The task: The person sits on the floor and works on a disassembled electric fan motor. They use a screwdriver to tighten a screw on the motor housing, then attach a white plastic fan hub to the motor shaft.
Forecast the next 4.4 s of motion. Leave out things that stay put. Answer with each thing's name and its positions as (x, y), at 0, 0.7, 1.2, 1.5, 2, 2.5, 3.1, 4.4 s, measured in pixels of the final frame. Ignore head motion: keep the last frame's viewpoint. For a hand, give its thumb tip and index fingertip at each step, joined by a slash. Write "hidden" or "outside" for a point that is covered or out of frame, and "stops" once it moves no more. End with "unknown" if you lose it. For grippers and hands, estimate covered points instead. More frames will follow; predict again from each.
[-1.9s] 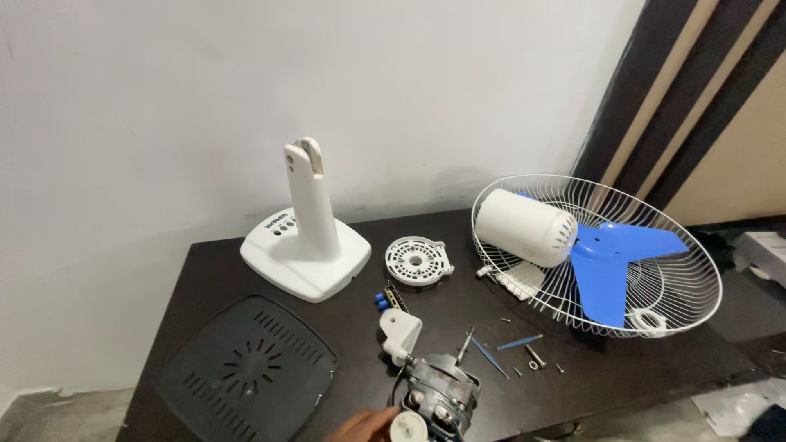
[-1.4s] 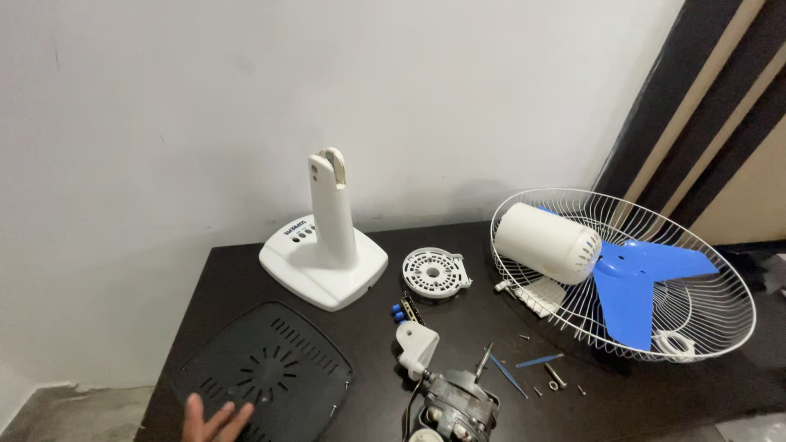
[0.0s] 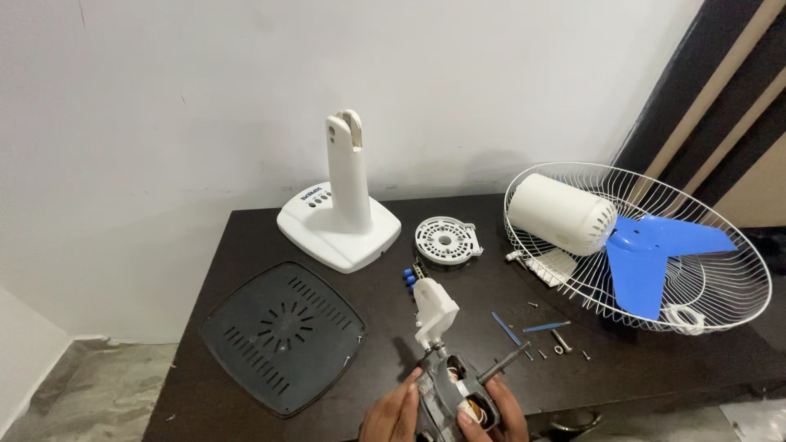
metal fan motor with black gearbox and white bracket: (452, 395) (435, 365) (430, 367) (418, 366) (389, 371) (339, 358) (338, 350) (308, 369)
left hand: (416, 400)/(412, 388) (414, 389)/(389, 338) (417, 388)/(392, 332) (420, 395)/(381, 328) (405, 400)/(380, 332) (291, 345)/(360, 336) (289, 338)/(361, 330) (295, 369)/(348, 331)
right hand: (463, 418)/(488, 389) (415, 403)/(413, 387) (405, 409)/(404, 386) (397, 417)/(394, 389) (449, 413)/(461, 370) (403, 356)/(391, 350) (401, 382)/(394, 368) (384, 411)/(384, 387)

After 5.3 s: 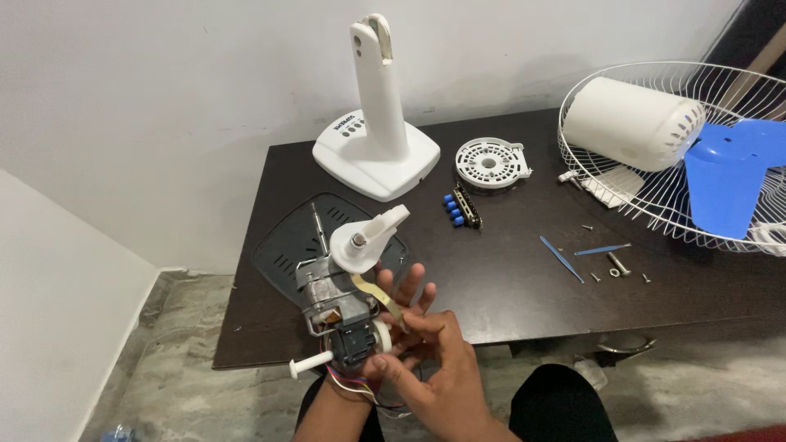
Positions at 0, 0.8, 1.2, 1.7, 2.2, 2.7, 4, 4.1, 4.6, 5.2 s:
metal fan motor with black gearbox and white bracket: (336, 298) (356, 285) (378, 281) (382, 282) (388, 283) (407, 266) (456, 278) (454, 278) (474, 267) (461, 252)
left hand: (342, 301)/(382, 276) (317, 275)/(405, 263) (328, 264)/(413, 265) (331, 261)/(417, 266) (337, 260)/(424, 269) (356, 259)/(429, 267) (449, 317)/(437, 260) (455, 322)/(434, 259) (467, 294)/(428, 226) (443, 257)/(442, 259)
right hand: (384, 360)/(409, 322) (381, 336)/(425, 302) (397, 329)/(423, 302) (406, 328)/(424, 297) (413, 331)/(430, 296) (437, 312)/(432, 297) (509, 307)/(464, 313) (508, 310)/(462, 317) (513, 303)/(470, 317) (524, 288)/(461, 325)

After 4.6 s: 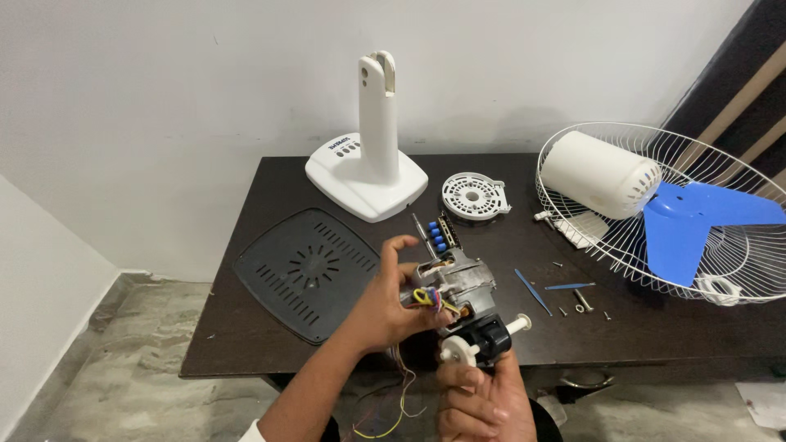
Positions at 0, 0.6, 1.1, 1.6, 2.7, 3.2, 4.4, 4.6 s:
metal fan motor with black gearbox and white bracket: (459, 292) (446, 277) (433, 264) (428, 261) (428, 265) (428, 261) (430, 292) (433, 291)
left hand: (453, 317)/(417, 249) (430, 280)/(427, 282) (409, 254)/(422, 267) (404, 254)/(421, 276) (411, 262)/(420, 284) (412, 272)/(417, 281) (390, 300)/(418, 281) (389, 299)/(419, 276)
right hand: (493, 330)/(453, 340) (502, 316)/(440, 348) (496, 288)/(493, 285) (441, 281)/(482, 228) (442, 281)/(483, 259) (449, 289)/(483, 267) (425, 356)/(488, 322) (428, 362)/(491, 331)

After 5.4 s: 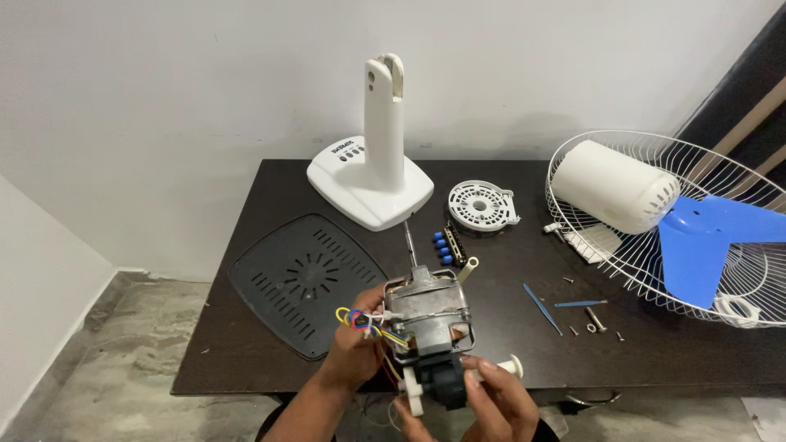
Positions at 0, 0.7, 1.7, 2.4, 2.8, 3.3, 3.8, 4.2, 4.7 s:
metal fan motor with black gearbox and white bracket: (429, 317) (410, 312) (414, 323) (429, 295) (438, 304) (431, 317) (433, 329) (430, 332) (411, 340)
left hand: (378, 315)/(416, 288) (361, 310)/(392, 289) (357, 298)/(417, 283) (380, 302)/(419, 295) (405, 334)/(414, 292) (401, 347)/(426, 287) (401, 362)/(425, 288) (400, 367)/(423, 289) (383, 383)/(410, 290)
right hand: (408, 402)/(471, 373) (373, 396)/(423, 377) (391, 405)/(415, 399) (421, 375)/(458, 341) (430, 380)/(477, 359) (414, 401)/(459, 388) (414, 408)/(458, 408) (423, 418)/(454, 404) (449, 426)/(449, 397)

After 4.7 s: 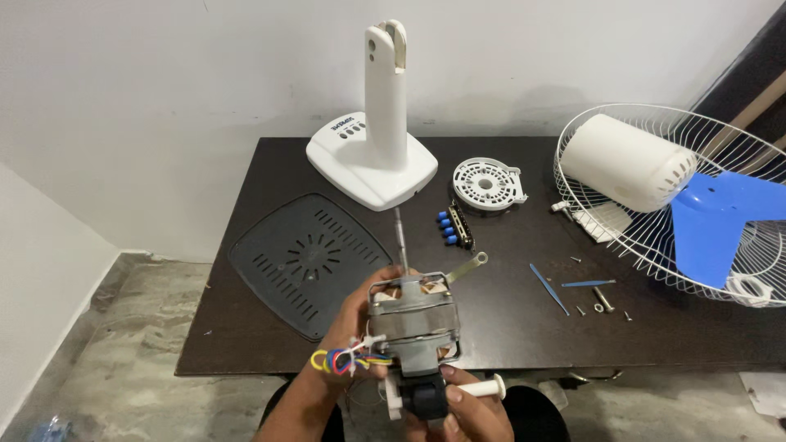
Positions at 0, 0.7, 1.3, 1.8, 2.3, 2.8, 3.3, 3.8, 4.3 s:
metal fan motor with black gearbox and white bracket: (414, 322) (379, 318) (380, 314) (376, 302) (399, 284) (416, 258) (412, 259) (414, 260) (418, 266)
left hand: (385, 366)/(413, 271) (367, 357)/(370, 278) (370, 348)/(381, 295) (350, 316)/(384, 297) (413, 331)/(385, 266) (381, 237)/(423, 248) (371, 237)/(424, 248) (376, 243)/(421, 251) (380, 248)/(420, 254)
right hand: (453, 406)/(453, 378) (381, 408)/(415, 373) (386, 407)/(419, 373) (391, 380)/(408, 339) (441, 336)/(459, 310) (451, 314)/(448, 303) (448, 325)/(444, 310) (465, 317)/(461, 310) (419, 338)/(462, 271)

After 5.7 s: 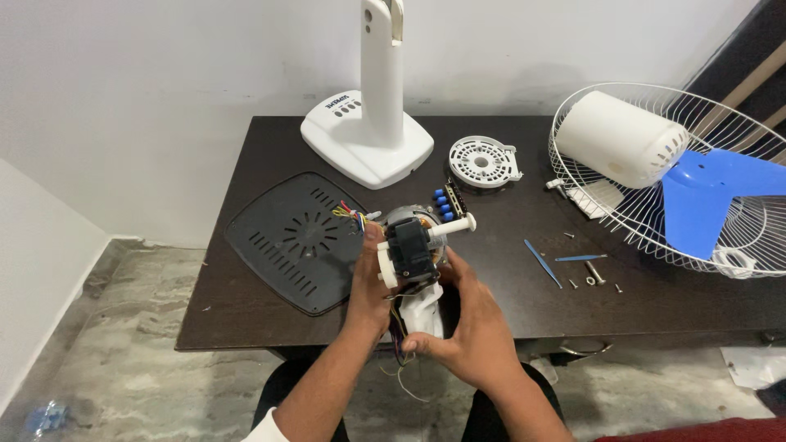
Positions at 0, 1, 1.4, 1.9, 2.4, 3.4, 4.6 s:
metal fan motor with black gearbox and white bracket: (411, 243) (403, 244) (405, 240) (405, 240) (397, 226) (396, 243) (394, 244)
left hand: (364, 230)/(408, 236) (362, 236)/(394, 230) (362, 225)/(403, 227) (362, 237)/(394, 235) (356, 214)/(398, 218) (351, 224)/(390, 221) (354, 230)/(397, 231)
right hand: (398, 352)/(453, 249) (411, 359)/(440, 267) (414, 356)/(440, 264) (413, 362)/(443, 268) (425, 299)/(435, 251) (429, 330)/(435, 277) (447, 284)/(439, 260)

